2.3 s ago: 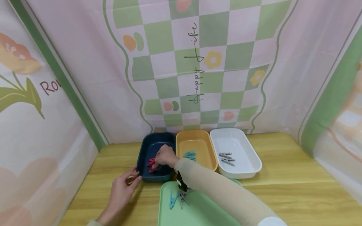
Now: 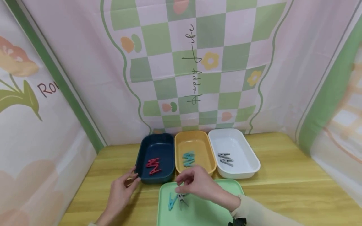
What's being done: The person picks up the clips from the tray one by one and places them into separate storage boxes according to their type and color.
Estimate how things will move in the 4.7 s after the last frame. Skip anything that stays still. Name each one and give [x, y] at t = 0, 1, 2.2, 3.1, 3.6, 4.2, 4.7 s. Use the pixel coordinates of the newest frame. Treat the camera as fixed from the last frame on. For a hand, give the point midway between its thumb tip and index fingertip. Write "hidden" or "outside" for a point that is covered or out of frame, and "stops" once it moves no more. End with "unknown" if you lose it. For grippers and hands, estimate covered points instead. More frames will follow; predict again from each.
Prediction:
grey clothespin: [186, 192] [186, 192] [186, 197] [187, 198] [188, 198] [190, 202] [192, 205]
right hand: [183, 186] [202, 191] [196, 203] [200, 203] [194, 199] [200, 204] [204, 206]

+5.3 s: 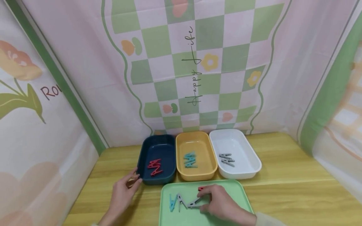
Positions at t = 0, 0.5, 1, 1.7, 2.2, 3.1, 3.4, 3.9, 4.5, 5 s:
grey clothespin: [195, 205] [195, 202] [197, 199] [204, 189] [209, 178] [220, 156] [222, 149] [222, 144] stops
right hand: [205, 204] [206, 201] [208, 198] [216, 188] [222, 178] [233, 155] [234, 148] [233, 143] stops

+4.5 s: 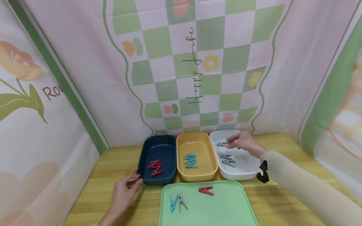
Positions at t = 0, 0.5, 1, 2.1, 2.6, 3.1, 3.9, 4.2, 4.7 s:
grey clothespin: [223, 144] [223, 145] [224, 146] [226, 152] stops
right hand: [234, 143] [234, 144] [235, 144] [235, 145] [234, 147] [234, 161] [226, 190] [221, 193] [217, 193]

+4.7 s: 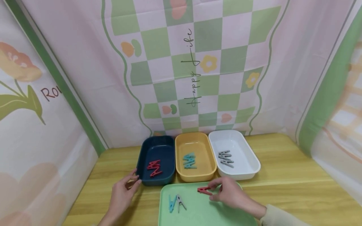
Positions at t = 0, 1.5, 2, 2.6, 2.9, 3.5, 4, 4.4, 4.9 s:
red clothespin: [205, 190] [204, 196] [204, 200] [204, 199] [204, 197] [202, 190] [199, 182] [197, 177] [192, 168]
right hand: [216, 193] [214, 195] [215, 197] [215, 198] [215, 196] [214, 190] [212, 182] [210, 176] [204, 167]

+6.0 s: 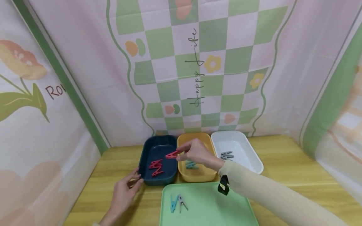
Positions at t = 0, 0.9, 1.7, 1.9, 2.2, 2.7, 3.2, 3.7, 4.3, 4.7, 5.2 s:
red clothespin: [173, 155] [158, 158] [154, 161] [152, 164] [152, 164] [153, 165] [153, 170] stops
right hand: [184, 154] [169, 156] [164, 160] [162, 161] [162, 162] [162, 164] [162, 160] [165, 163] [174, 177] [183, 184] [192, 191]

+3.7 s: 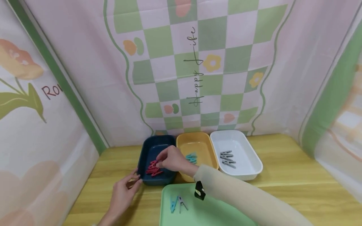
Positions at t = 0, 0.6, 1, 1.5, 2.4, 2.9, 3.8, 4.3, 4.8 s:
grey clothespin: [182, 203] [182, 203] [182, 203] [182, 203] [182, 203] [181, 202] [189, 204] [192, 206] [194, 205]
right hand: [164, 163] [174, 177] [183, 184] [192, 192] [195, 202] [192, 206] [198, 208] [204, 208] [205, 205]

